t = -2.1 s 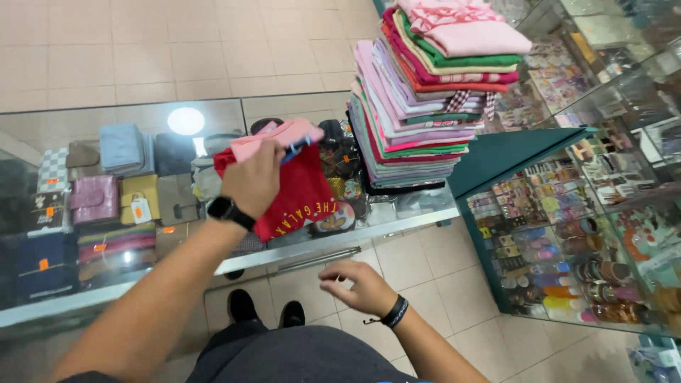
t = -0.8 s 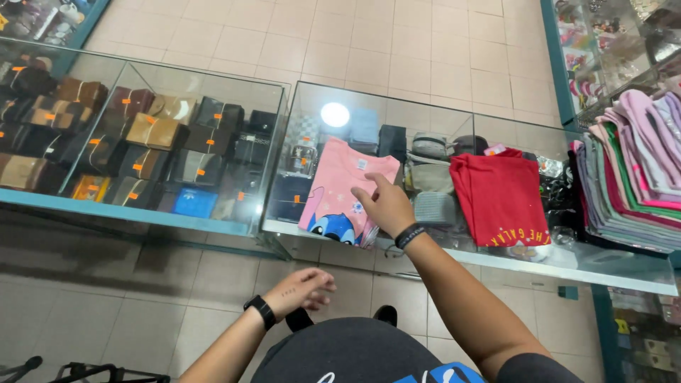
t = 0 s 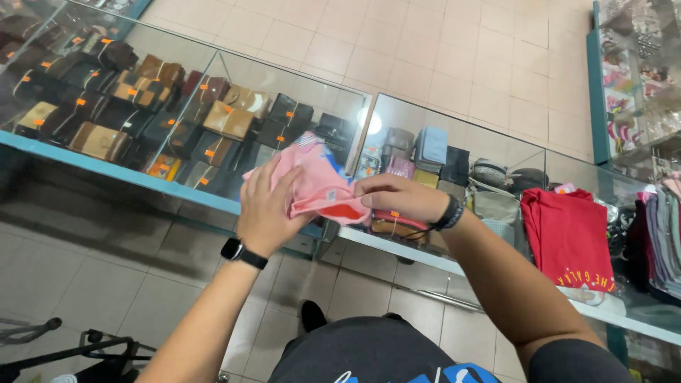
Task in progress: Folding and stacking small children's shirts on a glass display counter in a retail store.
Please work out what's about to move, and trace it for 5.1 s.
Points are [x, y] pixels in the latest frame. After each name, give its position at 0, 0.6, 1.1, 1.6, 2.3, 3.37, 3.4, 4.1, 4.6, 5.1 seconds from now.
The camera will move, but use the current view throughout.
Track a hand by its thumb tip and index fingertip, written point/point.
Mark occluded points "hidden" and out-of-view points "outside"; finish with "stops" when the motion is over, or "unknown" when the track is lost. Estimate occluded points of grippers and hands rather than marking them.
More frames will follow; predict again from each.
pink long-sleeved child's shirt with blue cartoon print: [312, 181] [444, 212] [452, 213] [383, 169] [222, 142] [215, 117] [213, 118] [223, 134] [224, 137] [207, 128]
left hand: [316, 210]/[300, 165] [418, 163]/[391, 187] [373, 221]/[370, 220] [264, 156]/[268, 179] [138, 169]/[119, 149] [164, 116]/[167, 116] [155, 116]/[156, 122] [65, 165]/[71, 184] [174, 55]/[171, 62] [154, 75]/[162, 65]
right hand: [361, 200]/[353, 211] [500, 159]/[514, 150] [501, 149]/[488, 152] [383, 37]/[377, 30] [278, 204]/[284, 178] [264, 195]/[266, 185] [264, 196]/[265, 186] [266, 176]/[275, 181] [310, 115]/[316, 105] [304, 123]/[300, 116]

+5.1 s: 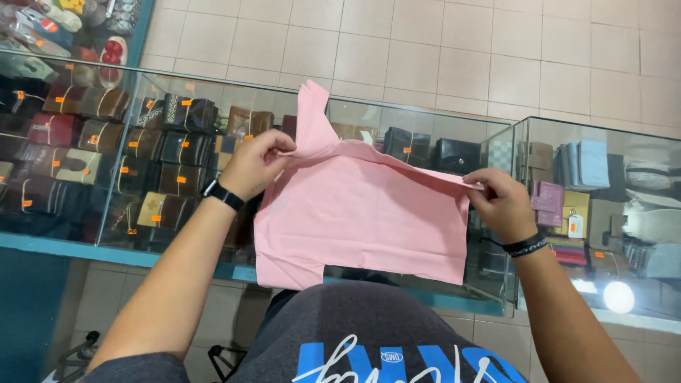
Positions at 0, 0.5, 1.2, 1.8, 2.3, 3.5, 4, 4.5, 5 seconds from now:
left hand: [289, 160]/[295, 146] [281, 161]/[285, 153] [275, 175]/[280, 175] [268, 149]/[272, 143] [280, 151]/[284, 147] [302, 169]/[326, 171] [300, 163]/[313, 165] [318, 181]/[324, 162] [338, 205]/[352, 153]
right hand: [470, 186]/[465, 178] [465, 194]/[469, 194] [479, 195]/[476, 195] [456, 187]/[467, 191] [443, 195]/[443, 167] [364, 152]/[366, 142] [374, 185]/[378, 172] [403, 205]/[411, 211] [402, 217]/[408, 209]

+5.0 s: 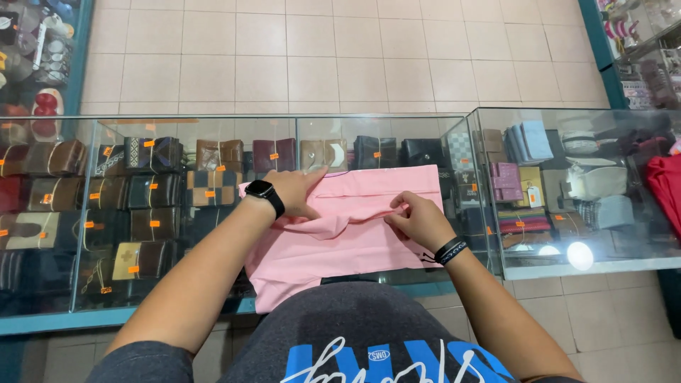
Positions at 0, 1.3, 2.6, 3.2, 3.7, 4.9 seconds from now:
pink long-sleeved child's shirt with blue cartoon print: [346, 221] [342, 223] [322, 219] [323, 193] stops
left hand: [324, 220]/[327, 169] [289, 188]/[289, 180] [220, 179]/[219, 176] [224, 152]/[216, 154] [240, 324]/[243, 342] [182, 174]/[198, 162]
right hand: [387, 220]/[390, 211] [436, 192]/[428, 186] [378, 180]/[383, 158] [346, 180]/[365, 143] [406, 238]/[400, 216] [411, 178]/[411, 158]

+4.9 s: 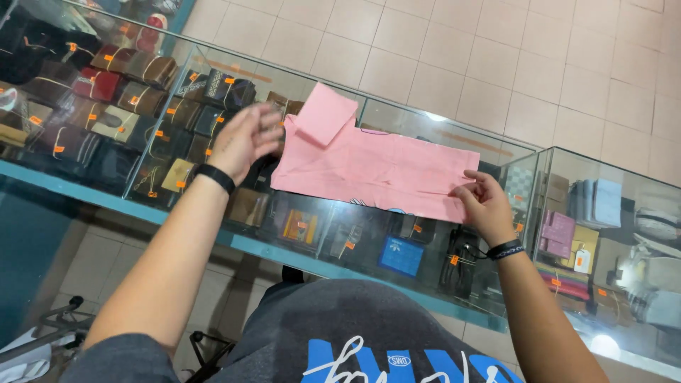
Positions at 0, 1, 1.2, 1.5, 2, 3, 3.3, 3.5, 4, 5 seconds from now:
pink long-sleeved child's shirt with blue cartoon print: [372, 170] [380, 171] [378, 174] [377, 181] [374, 183] [367, 179] [368, 181] [366, 182] stops
left hand: [254, 109]/[269, 105] [295, 168]/[288, 165] [294, 175]/[285, 166] [294, 180]/[284, 171] [295, 180]/[287, 163] [288, 175]/[278, 173] [288, 176]/[277, 172] [287, 176]/[279, 169] [287, 183]/[275, 179] [285, 174]/[273, 172]
right hand: [460, 189]/[466, 171] [463, 194]/[467, 190] [460, 204]/[468, 196] [455, 215]/[465, 202] [360, 235]/[357, 205] [428, 235]/[442, 216] [426, 226]/[429, 211] [427, 219]/[432, 215] [431, 226]/[441, 212] [456, 212]/[455, 216]

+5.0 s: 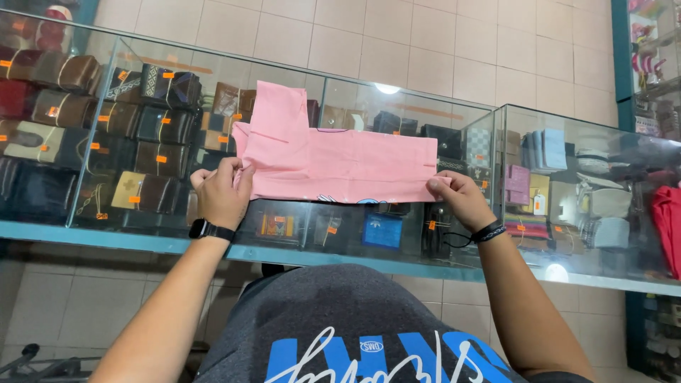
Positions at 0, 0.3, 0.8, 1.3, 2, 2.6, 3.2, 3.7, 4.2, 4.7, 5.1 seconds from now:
left hand: [253, 170]/[239, 170] [252, 170]/[237, 170] [258, 173]/[240, 170] [329, 228]/[337, 219] [327, 185]/[320, 181] [334, 203]/[320, 178] [331, 206]/[335, 174] [335, 211]/[349, 189] [330, 189]/[321, 179] [332, 183]/[322, 174] [328, 206]/[321, 175]
right hand: [430, 181]/[429, 185] [419, 182]/[424, 181] [418, 200]/[425, 190] [371, 218]/[362, 202] [375, 192]/[378, 191] [351, 206]/[383, 188] [393, 208]/[423, 172] [378, 222]/[386, 186] [390, 201]/[394, 200] [386, 195]/[394, 190] [371, 208]/[396, 190]

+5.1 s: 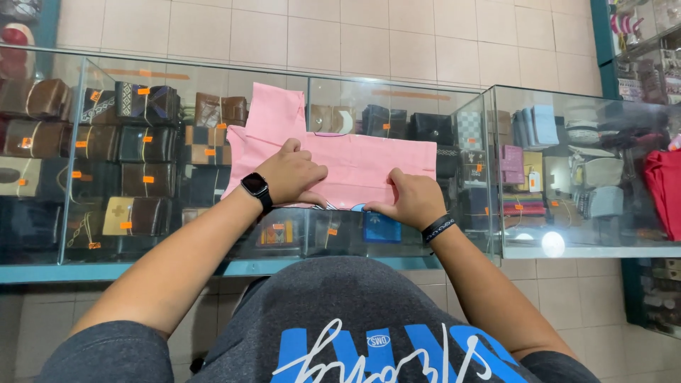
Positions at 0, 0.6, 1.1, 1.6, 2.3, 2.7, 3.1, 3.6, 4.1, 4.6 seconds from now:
pink long-sleeved child's shirt with blue cartoon print: [331, 170] [330, 168] [331, 167] [346, 163] [344, 162] [342, 160] [324, 160] [341, 159] [343, 159] [348, 162]
left hand: [326, 208]/[315, 178] [336, 216]/[355, 213] [332, 212]/[358, 208] [301, 242]/[300, 200] [285, 201]/[287, 192] [283, 201]/[285, 193] [273, 201]/[289, 178] [283, 189]/[284, 185] [290, 212]/[283, 192] [302, 192]/[289, 199]
right hand: [369, 206]/[392, 186] [383, 200]/[399, 173] [346, 232]/[356, 190] [378, 224]/[384, 185] [326, 187]/[327, 161] [279, 133]/[287, 130] [352, 46]/[352, 59] [435, 112]/[430, 107] [424, 171]/[425, 176] [373, 190]/[380, 161]

